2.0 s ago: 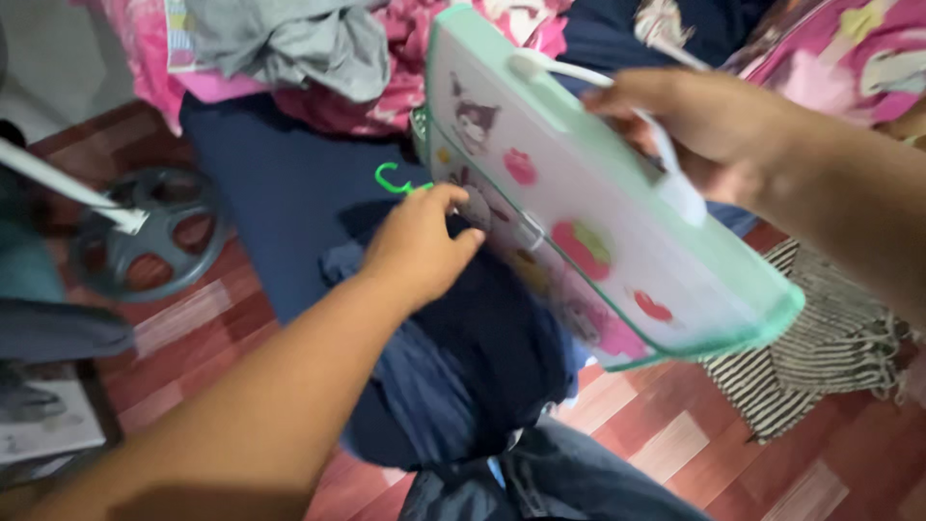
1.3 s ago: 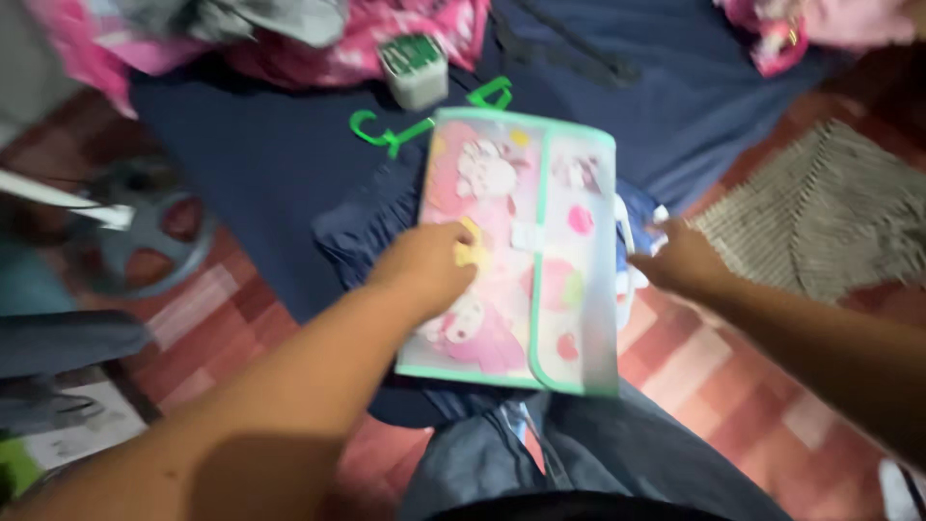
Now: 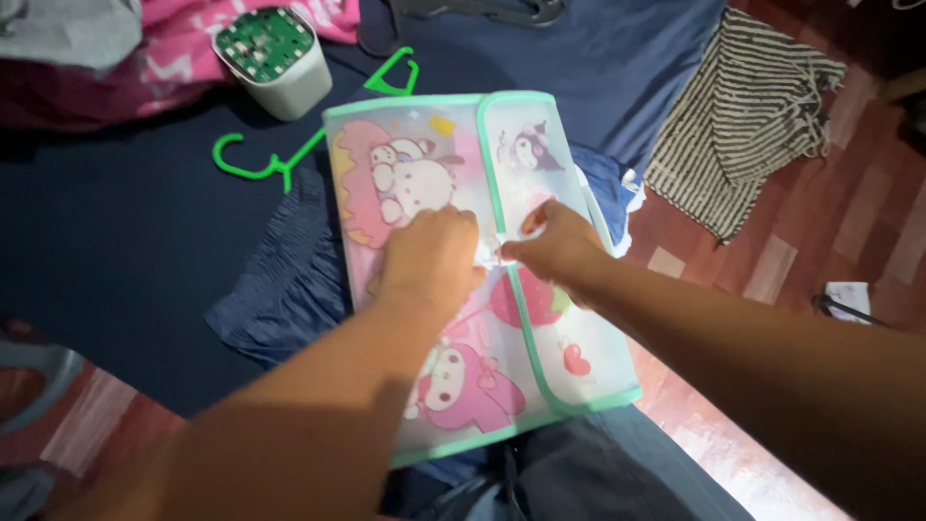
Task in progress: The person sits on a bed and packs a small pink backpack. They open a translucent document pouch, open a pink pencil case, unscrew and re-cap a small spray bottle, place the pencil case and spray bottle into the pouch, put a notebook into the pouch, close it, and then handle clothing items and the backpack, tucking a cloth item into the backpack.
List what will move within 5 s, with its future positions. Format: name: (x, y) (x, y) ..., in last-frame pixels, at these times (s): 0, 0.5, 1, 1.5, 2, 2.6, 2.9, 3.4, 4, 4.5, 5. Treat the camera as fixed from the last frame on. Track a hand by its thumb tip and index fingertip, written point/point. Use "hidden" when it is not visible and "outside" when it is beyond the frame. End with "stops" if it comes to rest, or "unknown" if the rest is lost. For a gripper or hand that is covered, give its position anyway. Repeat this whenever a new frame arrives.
translucent document pouch with green trim: (477, 272) (479, 283) (511, 303) (558, 314) (473, 259) (406, 274) (360, 325) (442, 344) (373, 252) (348, 422) (174, 395)
pink pencil case: hidden hidden hidden (332, 294) (332, 294) (332, 294) (330, 289) (328, 282) (325, 272) (304, 241) (516, 201)
left hand: (477, 270)/(465, 245) (460, 281)/(462, 243) (496, 275)/(405, 213) (230, 284)/(211, 251) (246, 315)/(221, 291) (195, 296)/(197, 282) (244, 305)/(196, 254) (231, 306)/(212, 266) (264, 306)/(224, 231) (150, 323)/(143, 208) (119, 324)/(147, 253)
right hand: (502, 255)/(530, 234) (515, 266)/(549, 174) (704, 230)/(660, 188) (800, 205)/(735, 129) (673, 235)/(702, 79) (490, 374)/(300, 350) (395, 453)/(213, 441) (625, 289)/(636, 232) (248, 283)/(271, 259) (263, 233)/(335, 214) (631, 175)/(526, 155)

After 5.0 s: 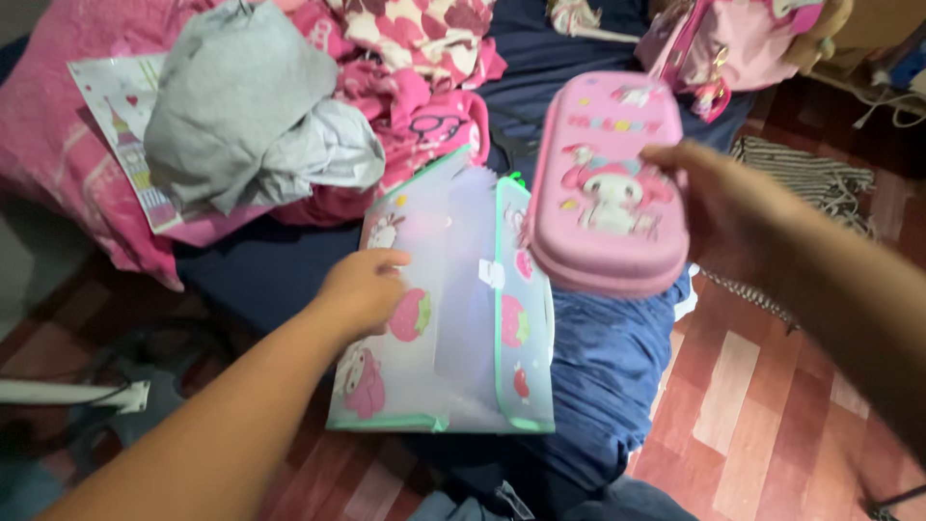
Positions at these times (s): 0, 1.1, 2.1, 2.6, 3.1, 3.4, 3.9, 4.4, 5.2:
translucent document pouch with green trim: (449, 304) (462, 412) stops
pink pencil case: (609, 184) (212, 206) (283, 249) (355, 309) (426, 325) (443, 306) (394, 233) (417, 212) (414, 194)
left hand: (408, 284)/(413, 256) (180, 175)/(210, 198) (190, 244)/(260, 247) (349, 278)/(332, 237) (472, 316)/(411, 198) (489, 270)/(419, 169) (453, 196)/(377, 98) (282, 94)/(375, 90) (244, 129)/(358, 75)
right hand: (648, 150)/(612, 165) (334, 193)/(360, 240) (387, 145)/(387, 139) (372, 129)/(355, 148) (456, 148)/(431, 155) (449, 149)/(421, 187) (454, 120)/(380, 181) (527, 128)/(470, 175) (501, 77)/(483, 115)

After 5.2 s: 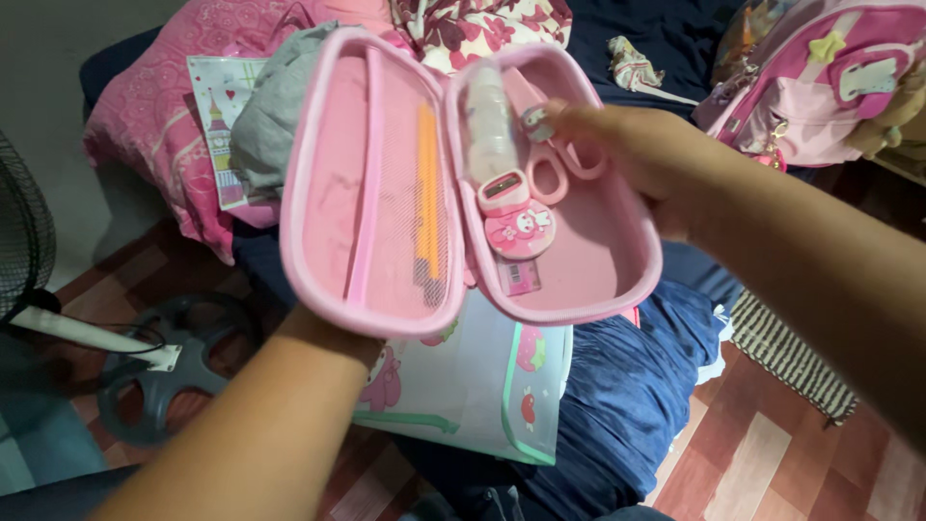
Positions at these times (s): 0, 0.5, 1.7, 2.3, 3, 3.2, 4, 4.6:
pink pencil case: (463, 188) (441, 181) (432, 186) (418, 189) (430, 192) (434, 192) (440, 204) (443, 241)
small translucent bottle with green label: (489, 127) (489, 127) (489, 127) (477, 61) (531, 61) (537, 49) (508, 61) (627, 261)
clear plastic bottle cap: (482, 80) (482, 80) (482, 80) hidden hidden hidden hidden (606, 210)
left hand: (342, 107)/(437, 82) (325, 117)/(424, 87) (314, 129)/(421, 95) (302, 136)/(410, 103) (303, 155)/(409, 124) (309, 161)/(415, 132) (318, 169)/(423, 143) (331, 190)/(433, 175)
right hand: (557, 104)/(536, 136) (523, 125)/(552, 29) (515, 123)/(546, 64) (520, 10)/(512, 6) (564, 42)/outside (597, 6)/(577, 5) (575, 55)/(547, 1) (571, 252)/(587, 269)

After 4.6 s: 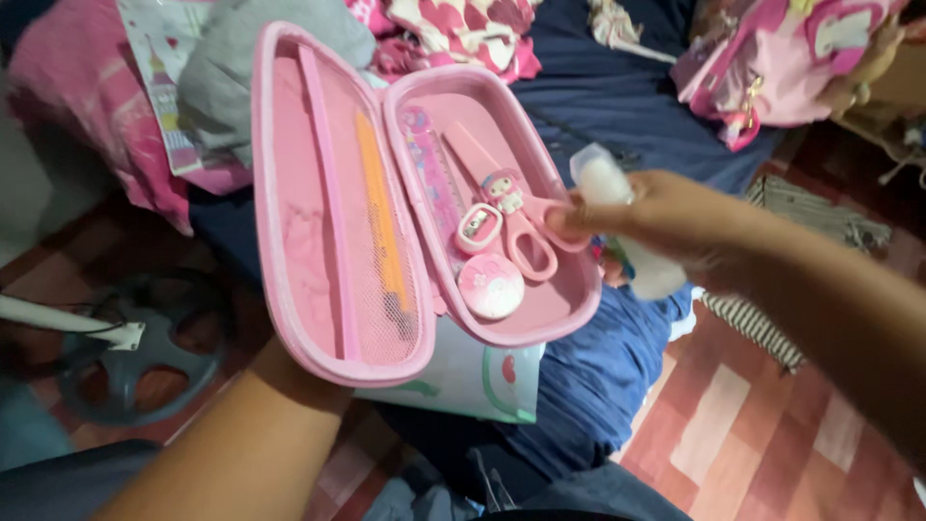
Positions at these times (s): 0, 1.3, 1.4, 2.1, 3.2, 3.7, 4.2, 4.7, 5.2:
translucent document pouch with green trim: (463, 376) (466, 290) (474, 287) (490, 280) (621, 258) stops
pink pencil case: (422, 210) (602, 212) (613, 210) (637, 236) (765, 223) stops
small translucent bottle with green label: (625, 224) (704, 295) (712, 293) (681, 312) outside outside outside (895, 85) (913, 78)
clear plastic bottle cap: (596, 171) (714, 258) (725, 257) (690, 285) outside outside outside outside outside
left hand: (294, 157)/(409, 137) (470, 227)/(465, 227) (489, 213)/(481, 199) (559, 218)/(563, 215) outside/(890, 77) outside outside/(914, 45) (879, 133)/(877, 53) (847, 140)/(857, 51)
right hand: (560, 217)/(574, 234) (667, 277)/(674, 277) (676, 275)/(680, 280) (654, 296)/(661, 303) outside outside outside outside/(913, 89) outside

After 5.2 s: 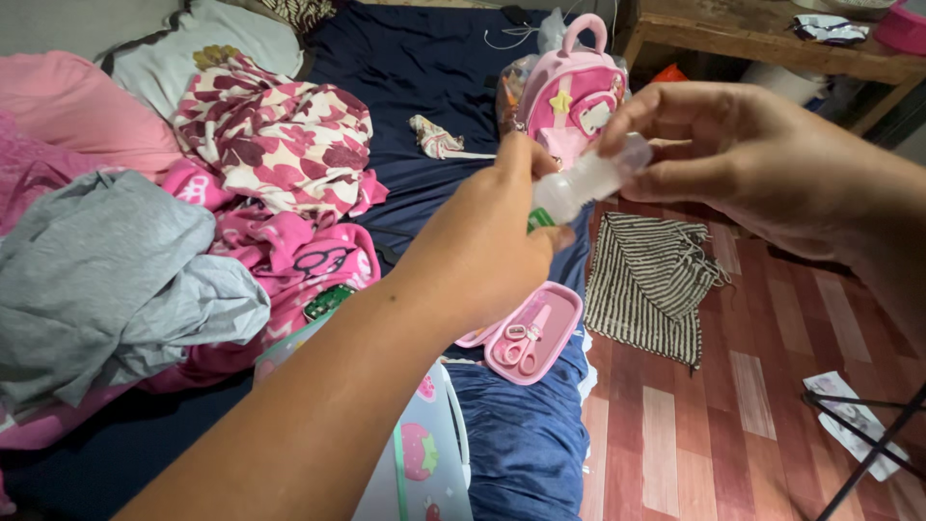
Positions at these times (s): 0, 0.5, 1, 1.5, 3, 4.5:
small translucent bottle with green label: (564, 195) (558, 203) (547, 198) (535, 209) (601, 101) (580, 121)
clear plastic bottle cap: (629, 155) (704, 203) (685, 188) (663, 200) hidden (619, 171)
left hand: (562, 233)/(538, 173) (569, 242)/(543, 174) (576, 234)/(541, 174) (564, 238)/(531, 179) (527, 188)/(541, 177) (509, 141)/(495, 130)
right hand: (626, 173)/(603, 151) (674, 134)/(665, 139) (586, 191)/(588, 147) (580, 196)/(578, 169) (605, 85)/(601, 86) (609, 84)/(594, 120)

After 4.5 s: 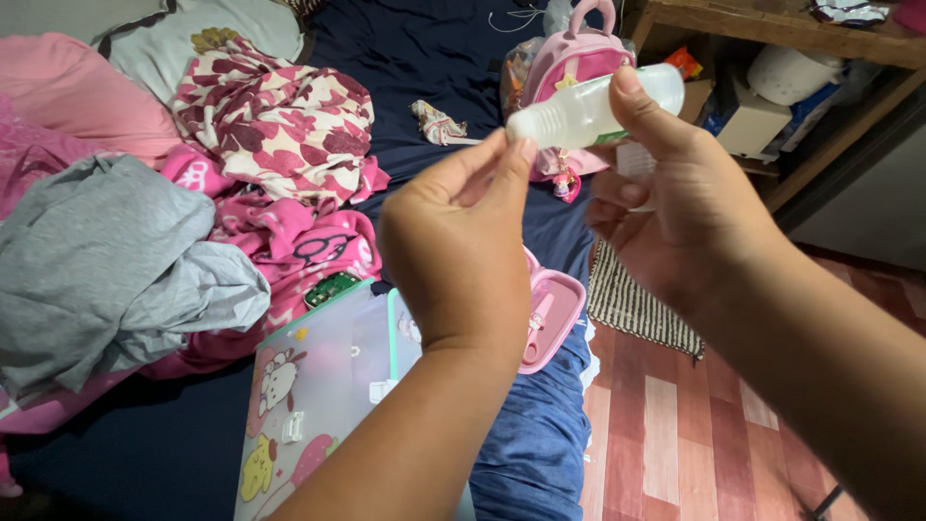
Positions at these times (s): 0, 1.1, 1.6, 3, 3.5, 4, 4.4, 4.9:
small translucent bottle with green label: (596, 110) (583, 156) (598, 187) (495, 164) (500, 193) (528, 173) (511, 256) (516, 188)
clear plastic bottle cap: (635, 162) (626, 217) (648, 248) hidden hidden hidden hidden hidden
left hand: (525, 128)/(510, 117) (543, 156)/(527, 125) (554, 195)/(534, 157) (503, 204)/(468, 178) (542, 207)/(500, 195) (589, 214)/(561, 220) (600, 259)/(550, 273) (556, 192)/(497, 192)
right hand: (629, 71)/(611, 109) (618, 122)/(580, 173) (634, 159)/(605, 254) (519, 111)/(542, 165) (491, 124)/(523, 163) (526, 92)/(546, 164) (543, 133)/(551, 215) (572, 149)/(559, 174)

